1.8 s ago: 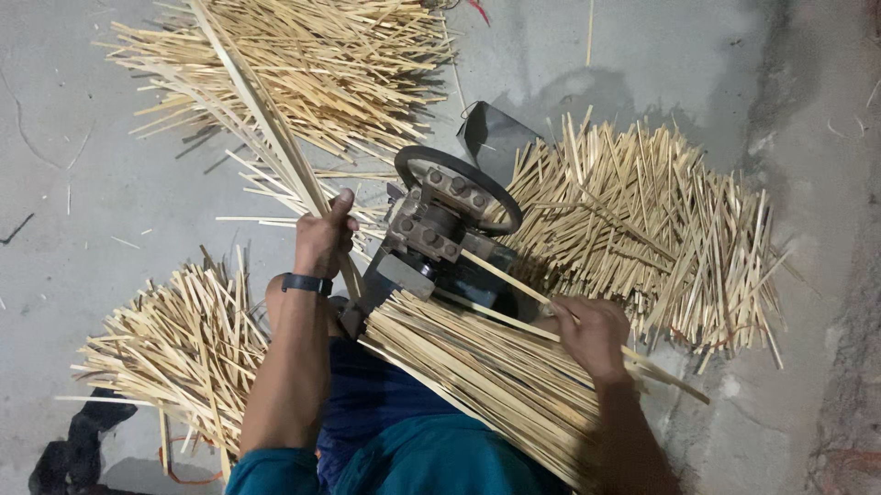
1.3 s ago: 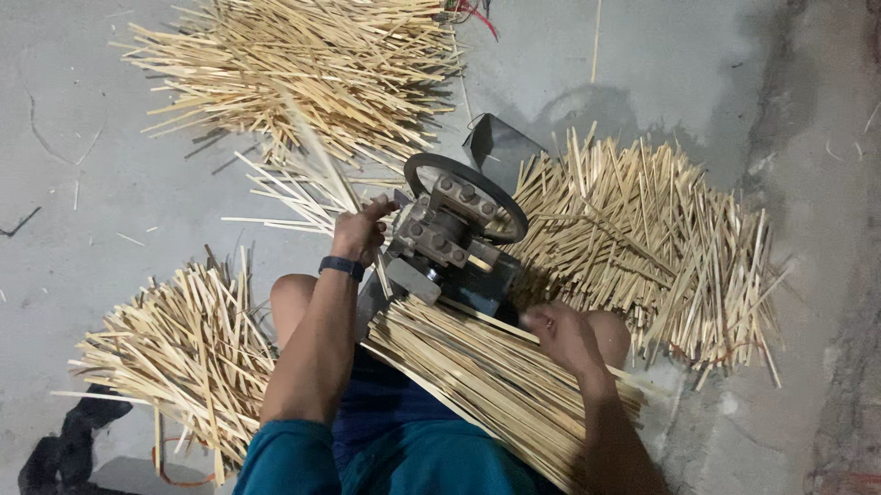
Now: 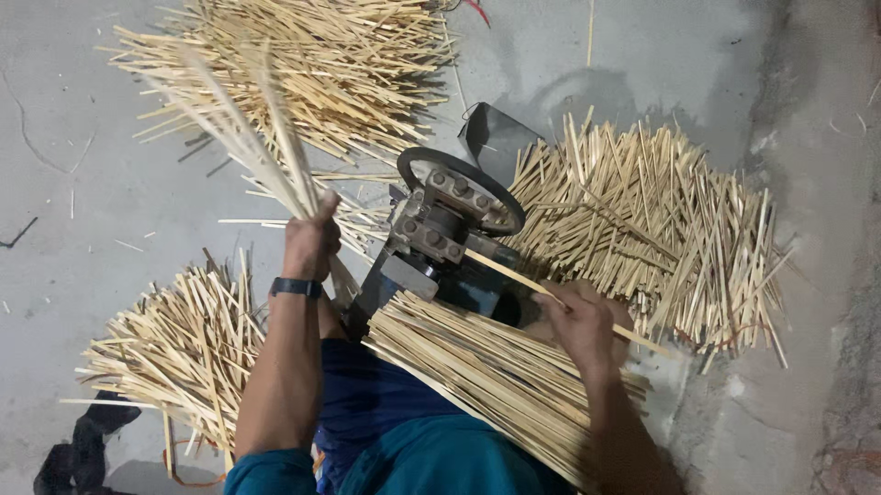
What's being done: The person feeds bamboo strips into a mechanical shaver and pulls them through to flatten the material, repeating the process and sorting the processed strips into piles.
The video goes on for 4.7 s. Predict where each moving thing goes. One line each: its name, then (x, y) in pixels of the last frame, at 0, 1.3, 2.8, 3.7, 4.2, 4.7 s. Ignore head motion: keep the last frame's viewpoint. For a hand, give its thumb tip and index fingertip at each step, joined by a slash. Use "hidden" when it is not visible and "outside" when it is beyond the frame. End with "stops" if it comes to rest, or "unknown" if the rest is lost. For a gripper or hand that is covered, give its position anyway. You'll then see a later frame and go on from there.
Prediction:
bundle of shaved bamboo strips: (275, 162) (313, 162) (266, 138) (229, 131) (291, 157) (283, 120)
bamboo strip: hidden hidden hidden (556, 339) (549, 298) (262, 117)
left hand: (332, 195)/(328, 212) (366, 200)/(360, 199) (330, 184)/(329, 194) (280, 155)/(297, 157) (349, 194)/(351, 205) (336, 161)/(346, 169)
right hand: (538, 302)/(541, 291) (537, 298)/(544, 280) (588, 308)/(584, 311) (561, 340)/(554, 336) (550, 308)/(551, 295) (534, 343)/(533, 344)

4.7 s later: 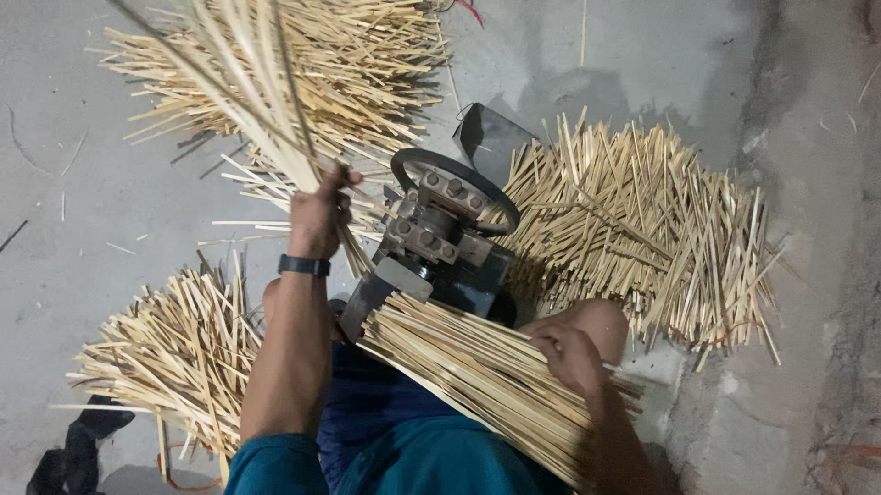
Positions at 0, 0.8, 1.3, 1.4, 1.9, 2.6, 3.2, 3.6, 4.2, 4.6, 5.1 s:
bundle of shaved bamboo strips: (282, 124) (313, 152) (187, 130) (191, 134) (315, 151) (241, 133) (292, 151) (258, 160) (292, 134) (221, 145) (313, 158)
bamboo strip: hidden hidden (567, 336) (586, 328) (403, 220) (287, 163) hidden hidden hidden hidden hidden
bamboo strip: hidden hidden hidden hidden hidden hidden (563, 262) (592, 310) (273, 123) hidden hidden
bamboo strip: hidden hidden hidden hidden hidden hidden hidden hidden hidden (593, 318) (477, 262)
left hand: (335, 163)/(345, 171) (373, 187)/(378, 200) (264, 155)/(281, 163) (268, 161)/(282, 175) (368, 185)/(373, 200) (283, 171)/(303, 169) (383, 218)/(389, 222) (331, 208)/(329, 215) (345, 167)/(354, 181) (295, 177)/(300, 196) (369, 192)/(369, 199)
right hand: (535, 341)/(534, 343) (537, 313)/(544, 300) (577, 342)/(575, 345) (591, 332)/(586, 331) (532, 319)/(531, 307) (525, 327)/(527, 310) (561, 275)/(557, 262) (558, 296)/(560, 290) (533, 345)/(530, 343) (595, 324)/(595, 324) (551, 304)/(546, 296)

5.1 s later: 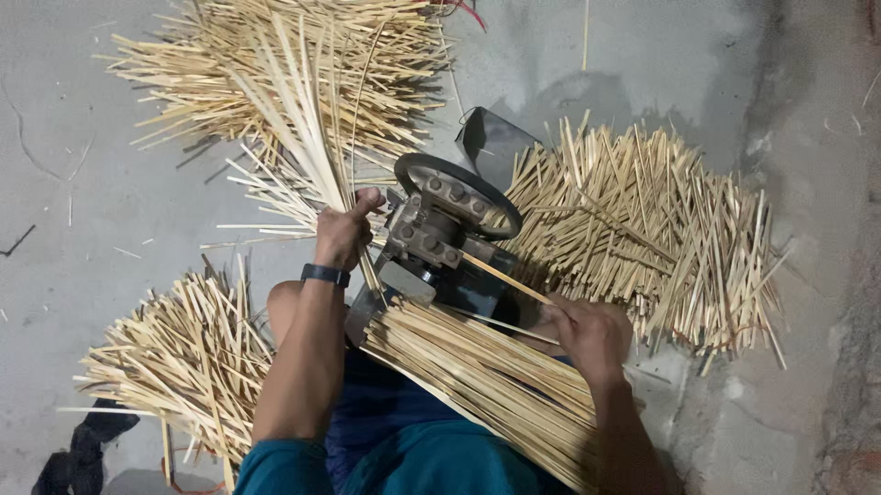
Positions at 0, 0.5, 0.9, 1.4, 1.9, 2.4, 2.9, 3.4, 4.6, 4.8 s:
bundle of shaved bamboo strips: (319, 158) (286, 164) (254, 158) (341, 160) (241, 133) (314, 160) (219, 128) (291, 161) (244, 151) (257, 158)
bamboo strip: hidden hidden (589, 325) (397, 215) hidden hidden hidden hidden hidden hidden
bamboo strip: hidden hidden hidden hidden (578, 337) (463, 256) hidden hidden hidden hidden
bamboo strip: hidden hidden hidden hidden hidden hidden (566, 339) (580, 315) hidden hidden
bamboo strip: hidden hidden hidden hidden hidden hidden hidden hidden (556, 339) (588, 322)
left hand: (375, 194)/(375, 200) (340, 188)/(336, 189) (299, 182)/(304, 194) (383, 185)/(386, 194) (294, 162)/(300, 172) (371, 193)/(370, 197) (289, 158)/(302, 167) (353, 198)/(344, 204) (298, 178)/(300, 195) (311, 190)/(311, 201)
right hand: (554, 309)/(550, 301) (548, 349)/(545, 344) (582, 322)/(581, 318) (532, 330)/(530, 327) (595, 339)/(590, 341) (556, 309)/(557, 309) (577, 341)/(580, 339) (569, 317)/(573, 304) (579, 343)/(578, 342) (600, 334)/(598, 330)

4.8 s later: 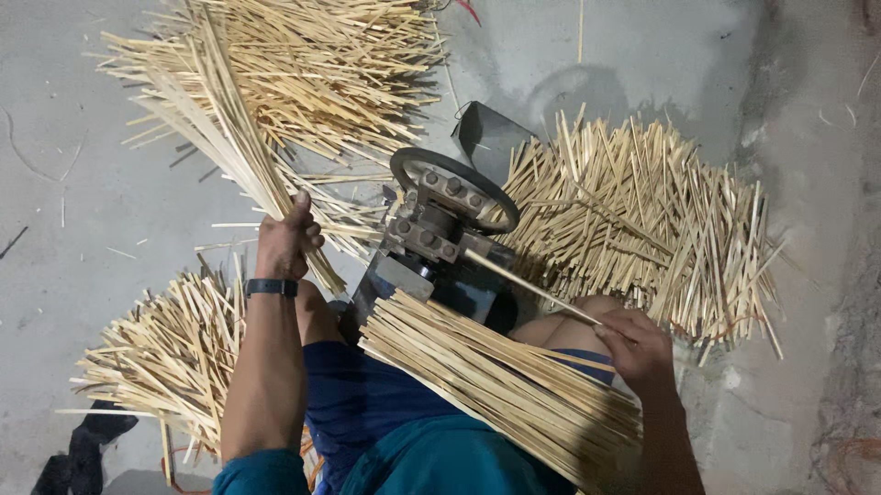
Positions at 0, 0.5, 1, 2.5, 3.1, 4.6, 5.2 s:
bundle of shaved bamboo strips: (248, 162) (308, 163) (78, 109) (296, 134) (234, 151) (226, 167) (309, 160)
bamboo strip: (585, 316) (461, 252) (237, 141) hidden hidden hidden hidden
bamboo strip: hidden hidden hidden hidden hidden (590, 323) (380, 212)
left hand: (304, 193)/(303, 204) (360, 192)/(364, 202) (140, 88)/(165, 104) (352, 168)/(358, 181) (299, 188)/(296, 199) (284, 189)/(283, 203) (363, 187)/(368, 198)
right hand: (597, 328)/(595, 324) (545, 304)/(553, 289) (531, 310)/(534, 289) (529, 349)/(531, 347) (594, 322)/(593, 321) (607, 336)/(606, 335) (549, 324)/(543, 322)

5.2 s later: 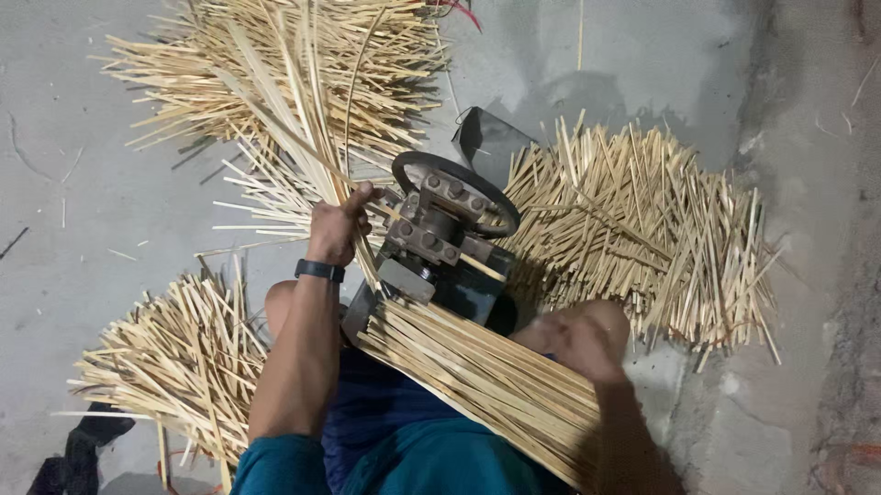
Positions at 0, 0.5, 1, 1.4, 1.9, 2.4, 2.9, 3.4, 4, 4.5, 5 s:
bundle of shaved bamboo strips: (317, 158) (219, 145) (307, 156) (268, 129) (246, 153) (301, 152) (300, 144) (270, 138) (257, 135) (267, 156) (318, 155)
bamboo strip: hidden (574, 336) (468, 257) (241, 111) hidden hidden hidden hidden hidden hidden hidden
bamboo strip: hidden hidden hidden hidden (587, 322) (574, 314) (267, 132) hidden hidden hidden hidden
bamboo strip: hidden hidden hidden hidden (576, 318) (550, 324) (579, 331) (570, 316) (209, 132) hidden hidden
bamboo strip: hidden hidden hidden hidden hidden hidden hidden hidden hidden (590, 336) (377, 212)
left hand: (369, 185)/(373, 197) (273, 163)/(282, 171) (363, 194)/(358, 195) (319, 162)/(328, 169) (299, 182)/(303, 192) (355, 194)/(348, 194) (343, 175)/(347, 179) (315, 176)/(322, 186) (306, 165)/(313, 170) (325, 191)/(324, 188) (363, 186)/(367, 191)
right hand: (552, 324)/(546, 323) (585, 341)/(580, 343) (550, 305)/(549, 303) (534, 357)/(535, 353) (606, 332)/(601, 330) (578, 315)/(570, 313) (620, 389)/(614, 381) (572, 328)/(578, 314) (558, 368)/(558, 355) (622, 350)/(618, 353) (542, 347)/(542, 343)

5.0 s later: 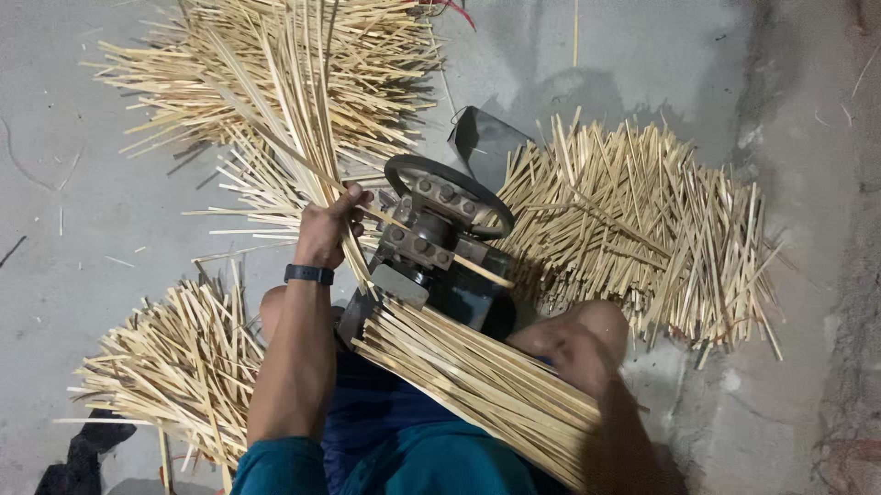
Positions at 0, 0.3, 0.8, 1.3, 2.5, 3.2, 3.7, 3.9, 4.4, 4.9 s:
bundle of shaved bamboo strips: (310, 158) (251, 145) (282, 160) (255, 150) (275, 169) (261, 167) (270, 172) (308, 167) (328, 187) (279, 172)
bamboo strip: (372, 213) (216, 127) hidden hidden hidden hidden hidden hidden hidden hidden
bamboo strip: hidden (560, 347) (528, 288) (204, 133) hidden hidden hidden hidden hidden hidden
bamboo strip: hidden hidden hidden hidden hidden (550, 343) (585, 305) (497, 266) hidden hidden
left hand: (356, 188)/(360, 192) (302, 174)/(307, 177) (335, 195)/(331, 199) (308, 173)/(313, 172) (331, 205)/(327, 200) (317, 187)/(319, 187) (324, 198)/(314, 190) (359, 197)/(349, 192) (372, 201)/(374, 205) (318, 206)/(314, 189)
right hand: (541, 344)/(542, 339) (572, 356)/(568, 348) (546, 295)/(550, 295) (526, 359)/(528, 353) (562, 302)/(569, 289) (542, 344)/(536, 342) (597, 316)/(598, 311) (564, 304)/(563, 291) (523, 355)/(526, 351) (573, 349)/(566, 342)

